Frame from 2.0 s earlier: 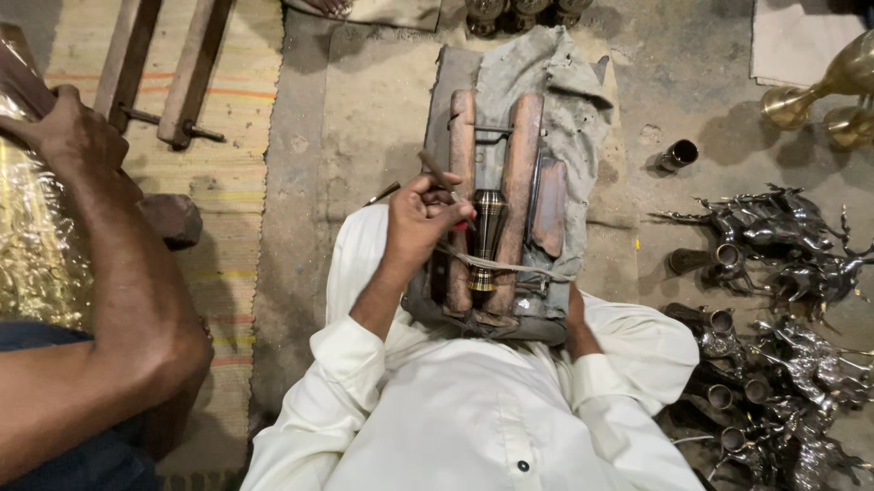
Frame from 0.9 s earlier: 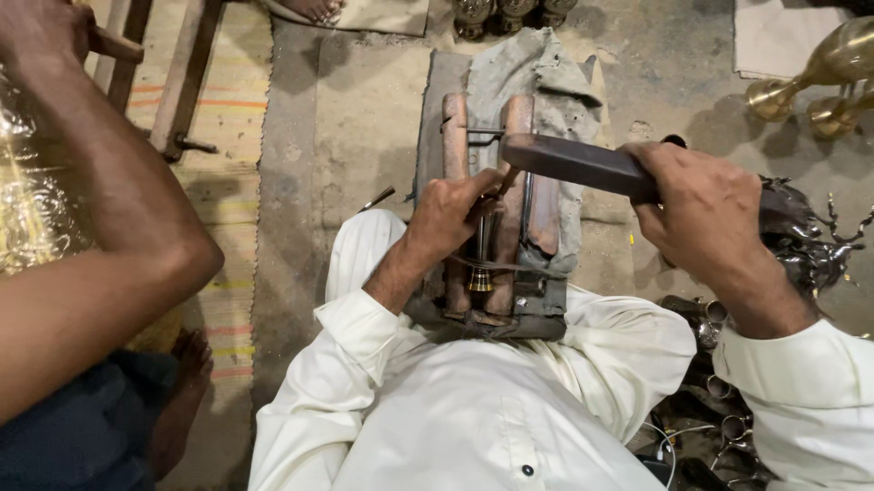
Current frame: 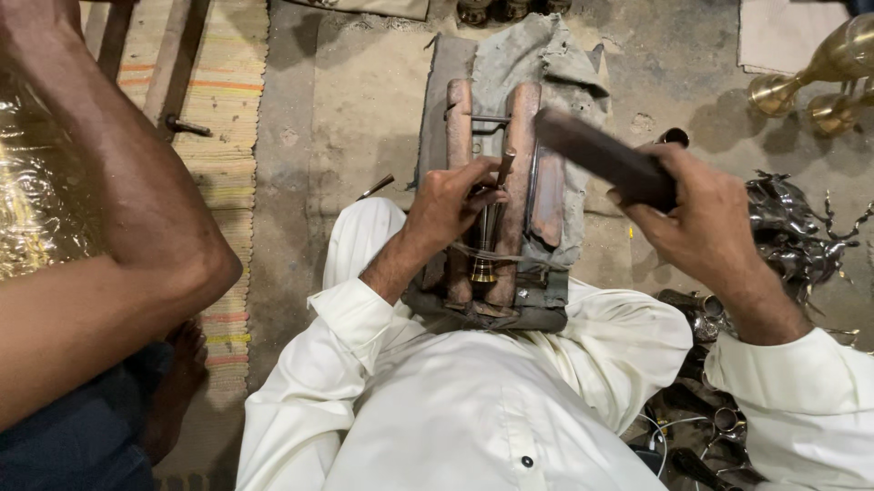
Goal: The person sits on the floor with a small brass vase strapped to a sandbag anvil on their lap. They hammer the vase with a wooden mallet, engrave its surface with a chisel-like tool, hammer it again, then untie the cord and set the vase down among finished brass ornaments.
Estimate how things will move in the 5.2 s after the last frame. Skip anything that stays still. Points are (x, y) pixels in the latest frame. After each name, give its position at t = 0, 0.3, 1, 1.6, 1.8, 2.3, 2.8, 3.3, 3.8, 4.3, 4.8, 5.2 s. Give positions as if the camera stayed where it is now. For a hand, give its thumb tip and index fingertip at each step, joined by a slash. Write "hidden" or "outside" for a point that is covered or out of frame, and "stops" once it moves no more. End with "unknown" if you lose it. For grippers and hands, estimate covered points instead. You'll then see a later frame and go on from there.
metal engraving chisel: (503, 173) (519, 179) (524, 181) (500, 177) (490, 168) (473, 166) (460, 173) (463, 173) (449, 180) (479, 176) (484, 177) (487, 183)
dark wooden mallet stick: (642, 177) (663, 174) (665, 188) (657, 203) (649, 182) (630, 109) (540, 66) (583, 118) (522, 86) (606, 126) (672, 134) (668, 136)
left hand: (506, 194)/(503, 164) (509, 200)/(518, 168) (505, 199)/(520, 171) (497, 194)/(506, 161) (495, 195)/(494, 165) (490, 190)/(479, 170) (485, 190)/(467, 174) (484, 194)/(475, 177) (477, 195)/(462, 179) (495, 196)/(482, 173) stops
right hand: (618, 197)/(639, 154) (660, 201)/(663, 150) (664, 217)/(673, 174) (651, 228)/(649, 185) (639, 191)/(645, 153) (614, 114)/(606, 93) (534, 76)/(517, 45) (585, 138)/(573, 103) (532, 101)/(512, 57) (594, 144)/(577, 112) (653, 131)/(628, 107) (637, 127)/(633, 117)

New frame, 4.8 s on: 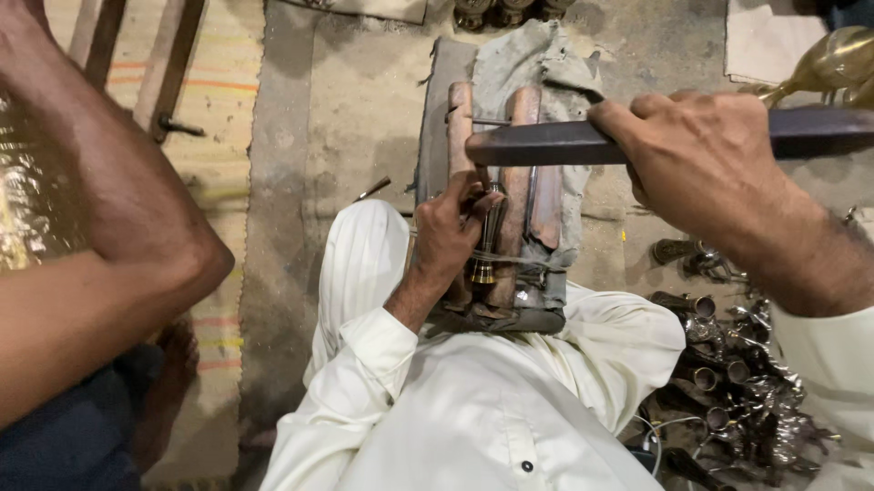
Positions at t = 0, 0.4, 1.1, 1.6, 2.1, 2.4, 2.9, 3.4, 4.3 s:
metal engraving chisel: (483, 180) (486, 185) (489, 182) (509, 181) (536, 175) (546, 176) (549, 186) (511, 163) (491, 180)
dark wooden mallet stick: (669, 139) (665, 141) (649, 158) (674, 159) (667, 186) (643, 206) (650, 217) (625, 242) (661, 169)
left hand: (497, 197)/(479, 178) (498, 197)/(481, 181) (502, 197)/(485, 176) (503, 199)/(508, 169) (509, 190)/(524, 175) (516, 193)/(536, 170) (511, 193)/(537, 178) (509, 178)/(523, 153) (500, 194)/(490, 165)
right hand: (651, 136)/(626, 112) (635, 132)/(631, 122) (630, 145)/(624, 125) (680, 168)/(686, 142) (669, 216)/(677, 175) (647, 239)/(656, 200) (629, 244)/(647, 222) (614, 264)/(629, 238) (635, 170)/(621, 136)

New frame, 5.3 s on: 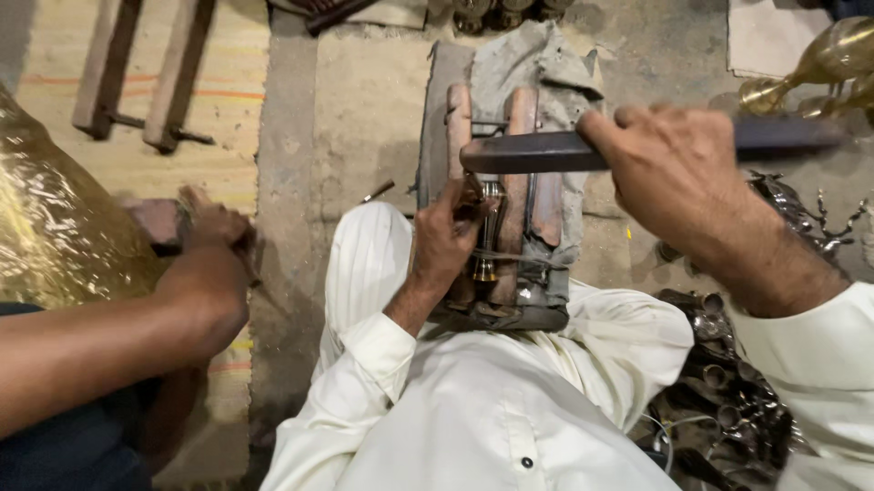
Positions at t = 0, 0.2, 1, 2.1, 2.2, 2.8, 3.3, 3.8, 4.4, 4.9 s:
metal engraving chisel: (475, 187) (461, 180) (528, 181) (493, 249) (545, 310) (603, 414) (610, 430) (604, 442) (469, 160) (498, 182)
dark wooden mallet stick: (650, 145) (646, 153) (671, 191) (601, 303) (590, 341) (570, 336) (577, 343) (578, 343) (589, 317) (633, 261)
left hand: (490, 206)/(476, 184) (485, 194)/(472, 179) (505, 202)/(519, 178) (498, 250)/(518, 234) (536, 312)/(559, 295) (569, 438)/(594, 396) (567, 443)/(597, 383) (560, 444)/(598, 400) (500, 207)/(496, 170) (499, 205)/(495, 175)
right hand: (632, 144)/(612, 126) (628, 165)/(609, 133) (667, 213)/(659, 165) (571, 284)/(574, 300) (552, 308)/(552, 314) (545, 295)/(551, 301) (549, 294)/(552, 301) (551, 296)/(547, 301) (562, 285)/(564, 298) (609, 277)/(610, 248)

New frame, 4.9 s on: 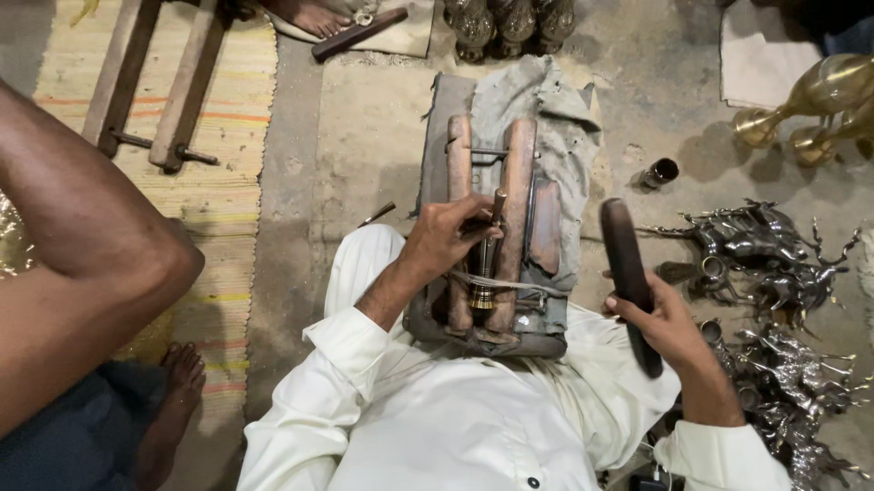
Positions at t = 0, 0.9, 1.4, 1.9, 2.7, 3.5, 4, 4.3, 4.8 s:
metal engraving chisel: (497, 209) (521, 224) (495, 208) (492, 208) (462, 208) (443, 209) (484, 218) (510, 212) (525, 217)
dark wooden mallet stick: (631, 288) (654, 236) (656, 221) (648, 189) (565, 136) (615, 122) (612, 168) (678, 200) (663, 213)
left hand: (498, 231)/(494, 202) (495, 238)/(520, 215) (496, 230)/(493, 205) (492, 227)/(486, 203) (485, 226)/(466, 212) (472, 221)/(457, 208) (495, 235)/(483, 217) (505, 233)/(504, 206) (502, 232)/(519, 210)
right hand: (607, 303)/(608, 275) (655, 262)/(657, 221) (656, 233)/(654, 195) (624, 192)/(603, 163) (551, 140)/(535, 112) (552, 145)/(548, 134) (598, 163)/(588, 143) (650, 202)/(641, 176) (665, 241)/(659, 201)

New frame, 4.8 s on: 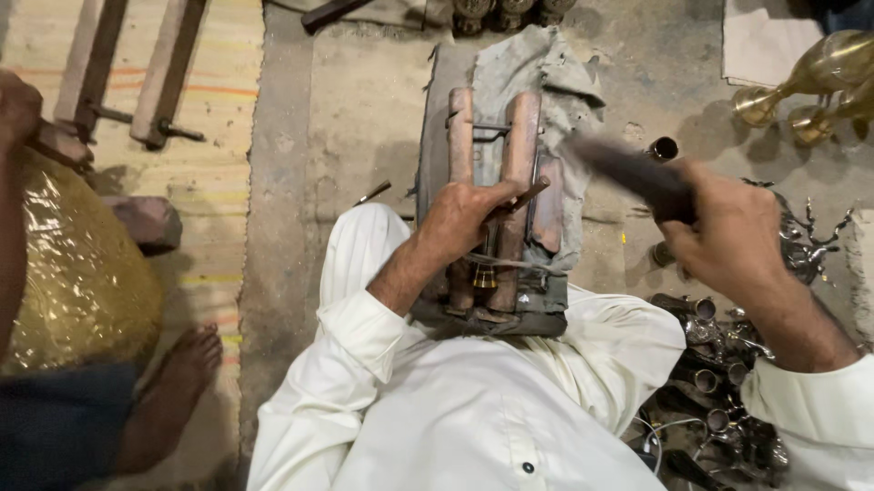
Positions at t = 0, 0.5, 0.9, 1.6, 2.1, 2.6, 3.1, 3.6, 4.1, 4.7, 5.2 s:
metal engraving chisel: (526, 195) (510, 199) (487, 192) (462, 192) (461, 198) (427, 196) (477, 216) (486, 218) (501, 215) (448, 204) (459, 222)
dark wooden mallet stick: (666, 191) (679, 206) (661, 163) (596, 120) (577, 120) (617, 149) (615, 213) (648, 200) (675, 197) (619, 240) (591, 391)
left hand: (503, 211)/(521, 188) (502, 217)/(511, 187) (494, 212)/(487, 189) (487, 210)/(469, 198) (486, 211)/(463, 203) (465, 206)/(450, 196) (491, 236)/(480, 217) (495, 238)/(491, 212) (490, 238)/(495, 205) (467, 229)/(455, 211) (470, 245)/(462, 222)
right hand: (668, 220)/(663, 179) (672, 232)/(676, 194) (634, 161)/(625, 138) (562, 124)/(538, 103) (555, 123)/(543, 100) (600, 161)/(576, 143) (599, 235)/(595, 199) (620, 208)/(612, 173) (647, 201)/(634, 168) (599, 264)/(605, 228) (555, 352)/(565, 336)

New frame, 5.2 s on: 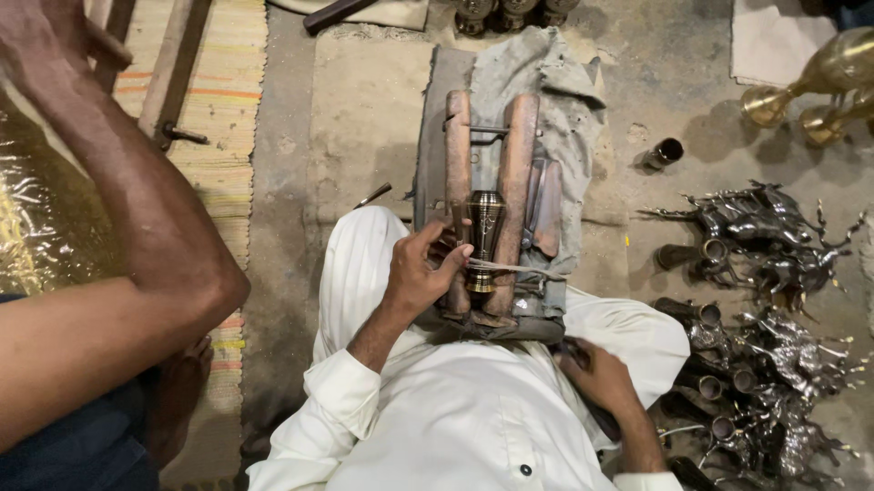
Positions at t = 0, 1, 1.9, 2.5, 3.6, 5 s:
small dark brass vase: (483, 237) (483, 232) (350, 173) (350, 190) stops
metal engraving chisel: (457, 225) hidden hidden hidden (482, 247) (466, 265)
dark wooden mallet stick: (593, 396) hidden hidden hidden (568, 370) (568, 370)
rectangular sharpening stone: (548, 207) (548, 207) (548, 207) (548, 207) (549, 212) (502, 65)
grey cord: (500, 267) (502, 264) (471, 257) (476, 262) (503, 266) (503, 266)
left hand: (469, 248)/(461, 225) (508, 230)/(468, 183) (344, 138)/(311, 139) (346, 176)/(305, 181) (485, 260)/(491, 250) (471, 276)/(480, 268)
right hand: (556, 356)/(567, 339) (536, 272)/(526, 280) (527, 282)/(519, 288) (531, 285)/(528, 296) (537, 245)/(562, 209) (514, 38)/(516, 45)

